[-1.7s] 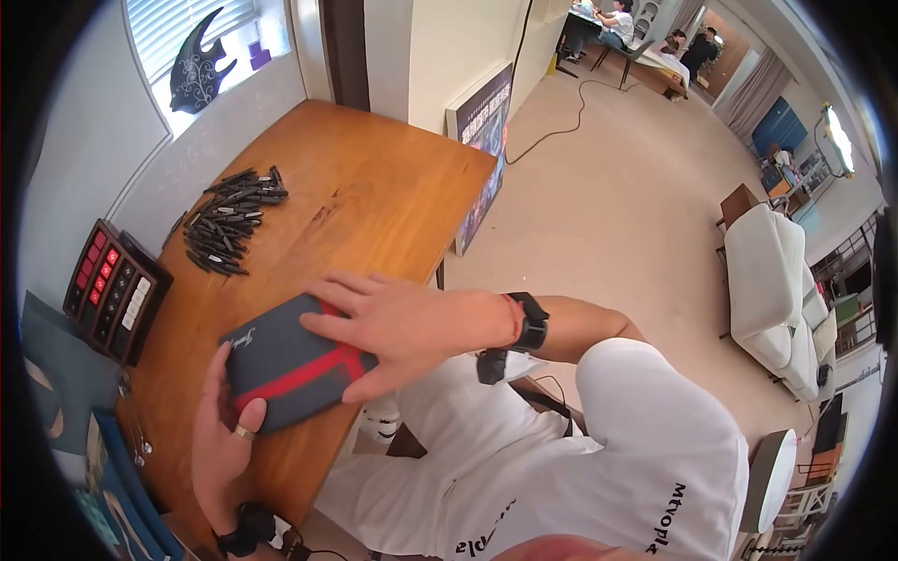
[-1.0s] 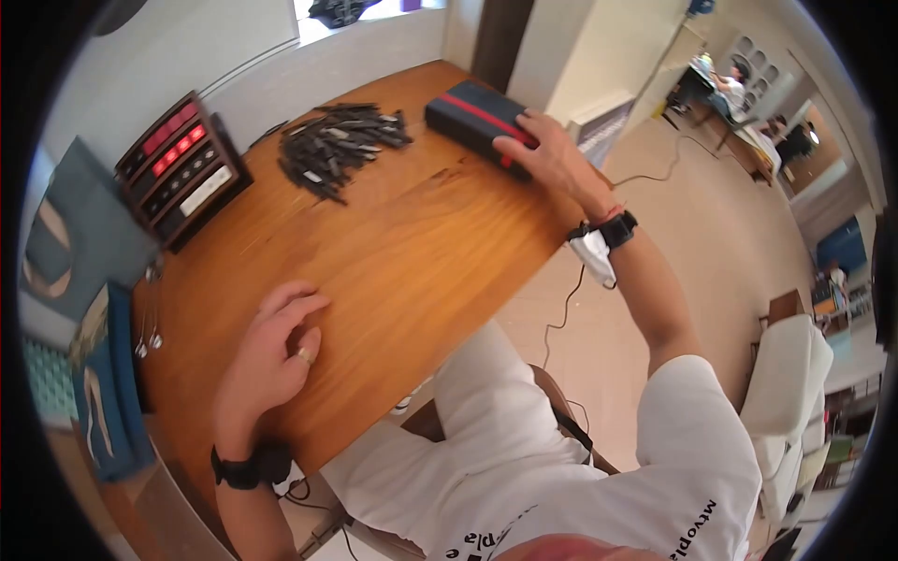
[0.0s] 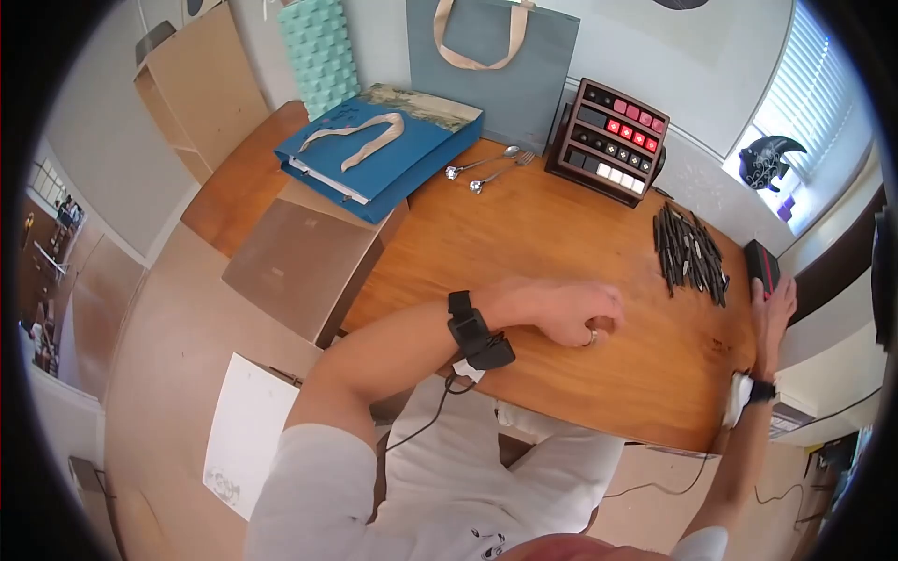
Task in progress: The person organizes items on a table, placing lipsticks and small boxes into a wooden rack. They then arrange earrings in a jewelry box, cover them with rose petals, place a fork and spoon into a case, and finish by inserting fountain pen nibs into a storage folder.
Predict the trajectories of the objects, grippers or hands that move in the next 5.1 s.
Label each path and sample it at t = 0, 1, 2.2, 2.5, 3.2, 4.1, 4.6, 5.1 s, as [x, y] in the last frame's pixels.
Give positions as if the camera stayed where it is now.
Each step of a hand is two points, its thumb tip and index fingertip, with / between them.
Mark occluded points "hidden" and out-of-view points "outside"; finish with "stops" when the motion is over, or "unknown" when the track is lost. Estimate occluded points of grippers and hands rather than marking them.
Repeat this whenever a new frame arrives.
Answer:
bright blue patterned gift bag: [379, 147] [391, 143] [420, 68] [405, 72] [377, 111] [408, 78] stops
gray-blue gift bag: [491, 67] [491, 67] [491, 67] [491, 67] [491, 67] [491, 67] [491, 67] [513, 67]
silver cutlery case: hidden hidden [398, 148] [398, 148] [384, 148] [405, 78] [388, 111] [355, 113]
left hand: [601, 335]/[613, 328] [333, 174]/[354, 148] [465, 55]/outside [404, 127]/[391, 80] [382, 169]/[369, 137] [375, 83]/[370, 56] [369, 121]/[359, 98] [347, 128]/[332, 106]
right hand: [755, 279]/[779, 271] [650, 307]/[655, 285] [659, 302]/[666, 281] [658, 301]/[664, 283] [660, 301]/[664, 283] [657, 303]/[661, 289] [652, 295]/[654, 271] [546, 38]/[562, 45]

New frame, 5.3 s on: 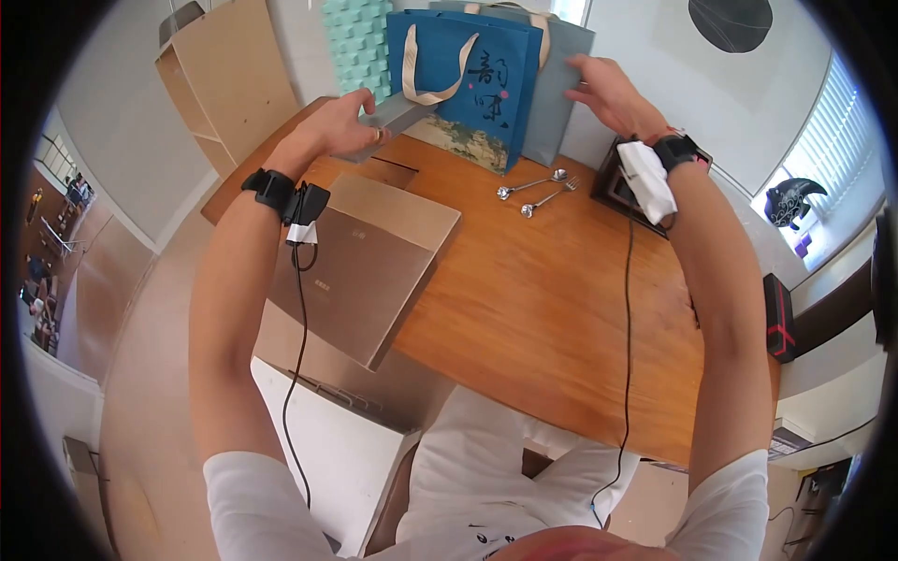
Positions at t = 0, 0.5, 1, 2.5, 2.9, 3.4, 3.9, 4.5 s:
gray-blue gift bag: [554, 87] [590, 147] stops
silver cutlery case: [393, 121] [397, 115] [527, 243] [651, 325] [650, 325] [645, 321] [649, 345] [638, 350]
left hand: [382, 135]/[365, 113] [387, 133]/[367, 115] [471, 288]/[485, 226] [628, 297]/[628, 267] [631, 300]/[631, 265] [634, 310]/[640, 277] [634, 317]/[636, 299] [618, 292]/[624, 269]
right hand: [569, 53]/[571, 65] [554, 46]/[553, 65] [592, 236]/[575, 241] [682, 358]/[688, 326] [687, 361]/[694, 333] [689, 362]/[695, 340] [696, 352]/[703, 336] [703, 330]/[711, 306]

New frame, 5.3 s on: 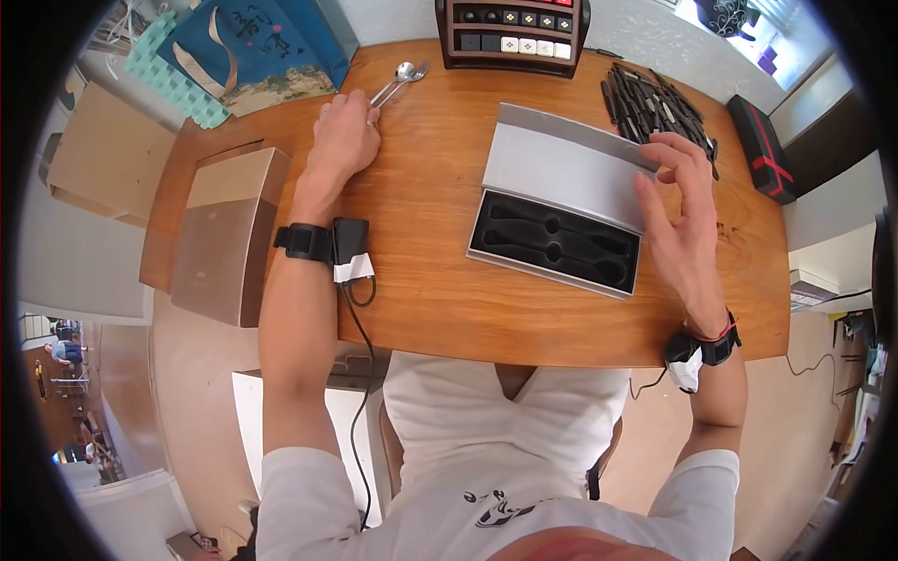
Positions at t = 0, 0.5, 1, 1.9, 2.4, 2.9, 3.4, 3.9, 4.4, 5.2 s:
silver spoon: [387, 87] [575, 123] [559, 215] [557, 252] stops
silver fork: [401, 87] [575, 99] [555, 125] [534, 194] [532, 188] [548, 190] [562, 207] [565, 224] stops
left hand: [366, 112]/[362, 113] [513, 132]/[507, 139] [501, 164]/[500, 169] [503, 239]/[485, 194] [502, 233]/[473, 187] [519, 202]/[497, 185] [523, 200]/[522, 194] [504, 211]/[510, 205] [485, 221]/[507, 211] [481, 223]/[506, 213]
right hand: [643, 181]/[645, 152] [689, 165]/[677, 136] [623, 220]/[615, 215] [629, 240]/[630, 237] [613, 267]/[626, 261] [635, 221]/[636, 221] [627, 225]/[618, 215] [637, 230]/[626, 228] [642, 243]/[624, 236] [647, 244]/[637, 244]

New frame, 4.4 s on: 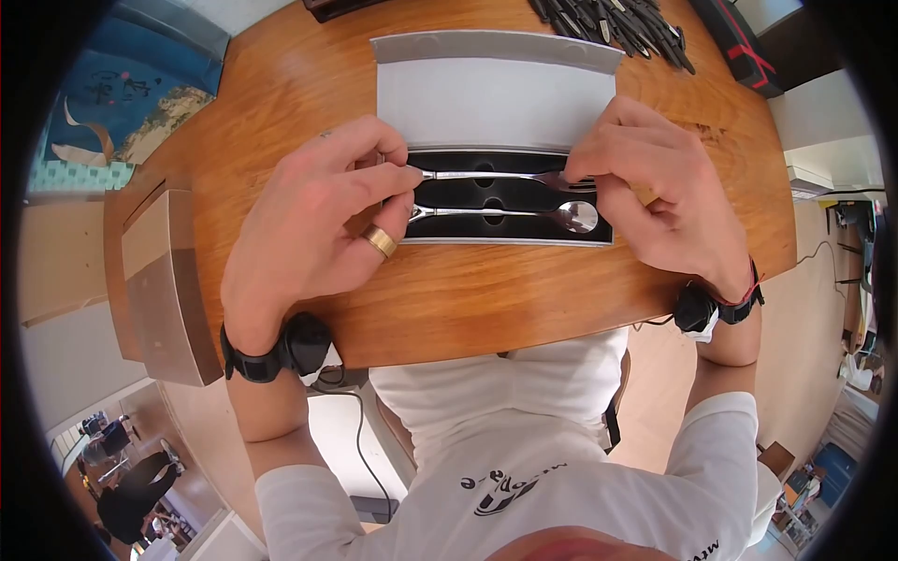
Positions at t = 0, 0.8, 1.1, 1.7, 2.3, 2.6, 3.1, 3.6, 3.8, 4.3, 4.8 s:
silver cutlery case: [494, 182] [494, 182] [494, 182] [505, 187] [512, 199] [496, 204] [759, 11] [745, 18] [744, 18] [765, 41] [765, 41]
left hand: [387, 199]/[412, 178] [385, 203]/[411, 180] [387, 201]/[412, 179] [217, 71]/[309, 47] [429, 174]/[399, 57] [385, 118]/[372, 54] [355, 103]/[355, 85] [357, 117]/[355, 101] [358, 112]/[358, 98] [308, 97]/[304, 85] [114, 138]/[103, 142]
right hand: [616, 178]/[587, 174] [622, 178]/[608, 181] [617, 215]/[592, 221] [713, 43]/[654, 37] [578, 213]/[577, 113] [564, 259]/[532, 166] [760, 34]/[784, 31] [754, 45]/[762, 46] [752, 37]/[761, 42] [550, 127]/[545, 82] [512, 142]/[511, 130]

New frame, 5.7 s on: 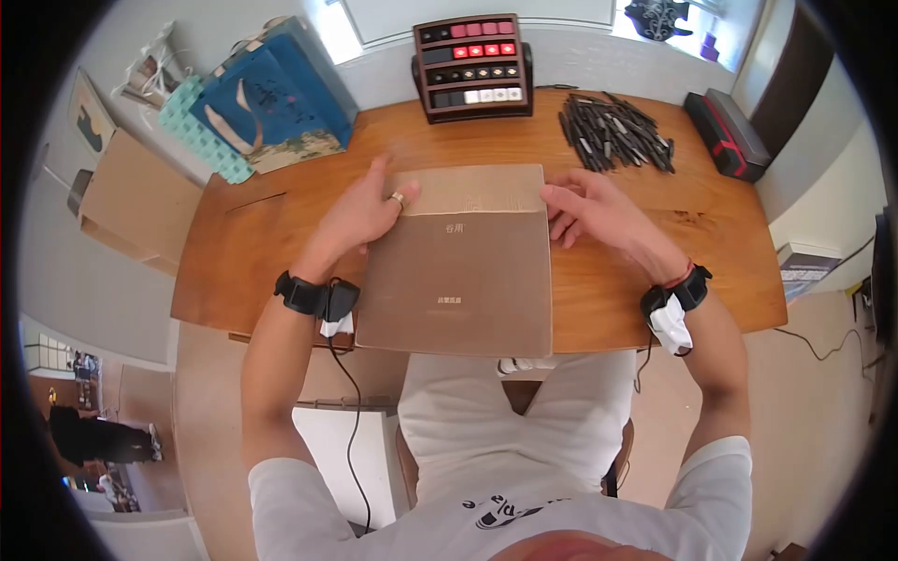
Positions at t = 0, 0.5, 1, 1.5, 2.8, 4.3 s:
brown and gold storage folder box: [457, 261] [502, 242] [493, 253] [479, 253] [528, 231] [459, 205]
left hand: [411, 184]/[386, 177] [424, 155]/[427, 159] [409, 151]/[416, 157] [402, 152]/[408, 156] [424, 155]/[429, 182] [400, 146]/[414, 160]
right hand: [546, 188]/[546, 197] [569, 168]/[573, 171] [565, 172]/[567, 198] [568, 177]/[572, 200] [591, 150]/[580, 158] [601, 151]/[583, 154]

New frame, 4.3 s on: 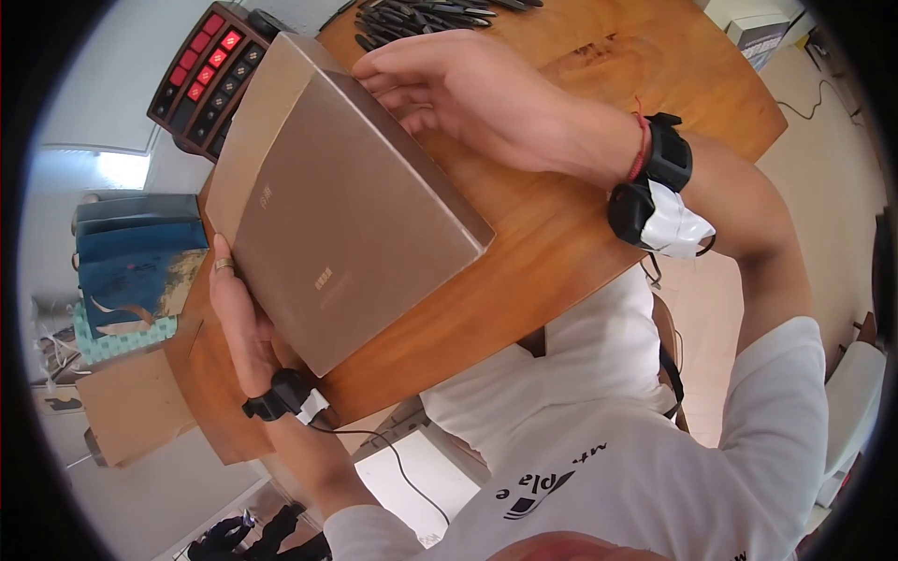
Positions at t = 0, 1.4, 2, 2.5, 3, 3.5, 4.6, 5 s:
brown and gold storage folder box: [330, 210] [332, 228] [354, 229] [395, 241] [363, 315] [328, 330] [359, 306] [341, 275]
left hand: [217, 233]/[246, 224] [232, 248]/[260, 238] [223, 242]/[245, 225] [269, 234]/[291, 234] [185, 322]/[228, 256] [249, 496]/[216, 475] [466, 394]/[432, 314] [461, 345]/[410, 265]
right hand: [375, 64]/[359, 88] [373, 117]/[306, 84] [377, 93]/[328, 69] [338, 310]/[236, 199] [369, 384]/[255, 314] [378, 361]/[273, 302] [390, 173]/[359, 127] outside

